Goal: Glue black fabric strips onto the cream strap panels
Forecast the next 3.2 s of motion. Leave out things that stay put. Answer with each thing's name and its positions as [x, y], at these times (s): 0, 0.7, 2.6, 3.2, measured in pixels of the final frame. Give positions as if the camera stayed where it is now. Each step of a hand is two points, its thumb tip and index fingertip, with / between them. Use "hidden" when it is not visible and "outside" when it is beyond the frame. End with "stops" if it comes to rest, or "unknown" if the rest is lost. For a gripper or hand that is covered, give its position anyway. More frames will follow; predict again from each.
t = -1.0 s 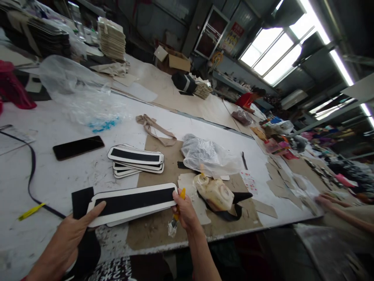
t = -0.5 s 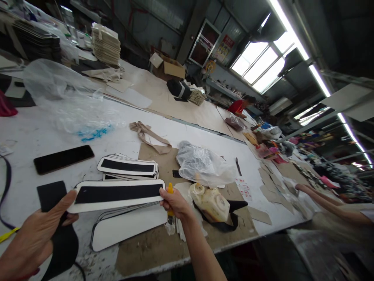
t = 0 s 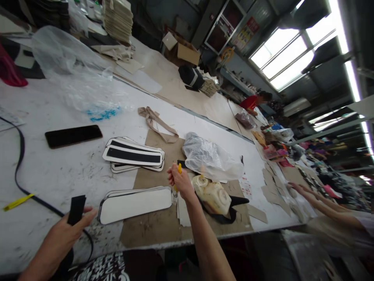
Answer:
bunch of black fabric strips: [72, 222] [87, 214] [89, 213] [85, 213]
yellow-handled glue brush: [178, 179] [139, 208] [215, 190] [127, 211]
left hand: [94, 210]/[89, 211] [100, 211]/[97, 212] [105, 209]/[99, 211] [100, 208]/[97, 215]
right hand: [173, 164]/[167, 173] [138, 205]/[140, 207] [215, 187]/[214, 189] [130, 207]/[131, 208]

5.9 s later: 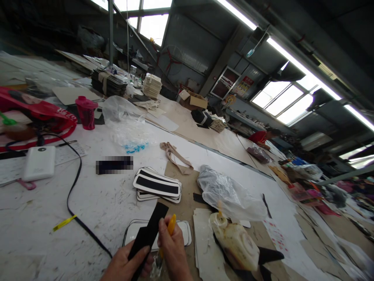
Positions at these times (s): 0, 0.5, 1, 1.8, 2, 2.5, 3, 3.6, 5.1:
black fabric strip: [153, 224] [174, 236] [191, 241] [153, 248] [150, 243] [148, 239] [148, 241] [155, 238] [153, 234]
bunch of black fabric strips: [140, 248] [130, 250] [121, 252] [117, 238] [118, 236] [121, 233] [122, 232] [123, 232] [119, 235]
yellow-handled glue brush: [165, 242] [186, 234] [190, 223] [151, 233] [147, 229] [141, 229] [155, 233] [185, 236] [187, 226]
right hand: [161, 219]/[161, 229] [189, 208]/[185, 216] [184, 218]/[183, 226] [148, 235]/[149, 234] [144, 232]/[145, 232] [144, 228]/[143, 230] [152, 240]/[156, 235] [181, 235]/[181, 238] [182, 227]/[186, 226]

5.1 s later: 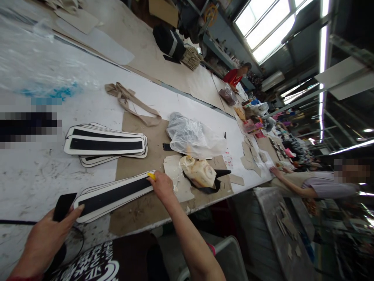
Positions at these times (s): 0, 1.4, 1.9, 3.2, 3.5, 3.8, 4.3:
bunch of black fabric strips: [61, 214] hidden [66, 209] hidden outside outside outside
black smartphone: [25, 127] [25, 127] [25, 127] hidden [26, 132] [27, 132] [17, 131]
right hand: [148, 179]/[153, 177] [148, 179]/[152, 177] [149, 178]/[152, 176] [152, 175]/[153, 179] [153, 176]/[154, 180] [154, 177]/[155, 181] [155, 179]/[154, 181]

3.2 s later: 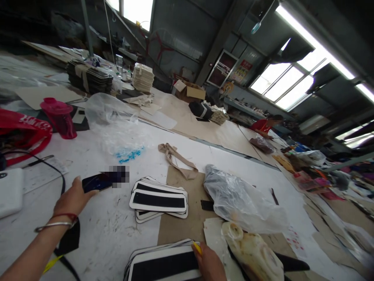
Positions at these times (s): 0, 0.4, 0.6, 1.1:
right hand: [197, 248]/[197, 254] [199, 250]/[198, 256] [200, 252]/[199, 257] [201, 256]/[198, 257]

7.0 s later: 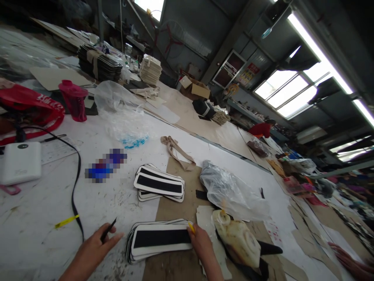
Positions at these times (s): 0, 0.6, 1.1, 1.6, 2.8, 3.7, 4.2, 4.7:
bunch of black fabric strips: [105, 235] [123, 243] [125, 242] [129, 236] [127, 238] [127, 236] [127, 235] [128, 238]
yellow-handled glue brush: [192, 229] [192, 229] [192, 229] [192, 229] [191, 228] [191, 228] [194, 226] [203, 239]
left hand: [120, 231]/[113, 233] [135, 243]/[127, 237] [137, 241]/[130, 238] [140, 234]/[133, 235] [140, 234]/[132, 238] unknown
right hand: [191, 227]/[191, 230] [189, 228]/[189, 230] [189, 229]/[190, 231] [190, 228]/[191, 230] [189, 232]/[190, 229] [189, 231]/[190, 228] [190, 229]/[193, 228] [201, 238]/[200, 238]

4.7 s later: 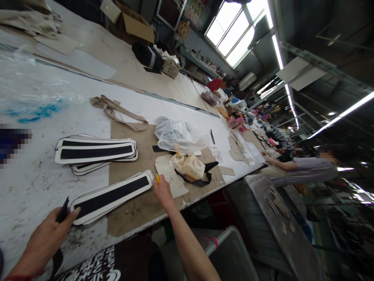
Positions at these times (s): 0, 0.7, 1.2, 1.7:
cream strap panel: [113, 196] [108, 203] [102, 205] [99, 204]
black fabric strip: [113, 196] [108, 203] [101, 204] [99, 203]
bunch of black fabric strips: [61, 215] [39, 240] hidden hidden
yellow-handled glue brush: [158, 180] [157, 196] [157, 190] [156, 189]
left hand: [80, 208]/[71, 215] [67, 217]/[62, 221] unknown
right hand: [155, 180]/[156, 181] [148, 186]/[150, 190] [141, 184]/[145, 185] [144, 184]/[144, 185]

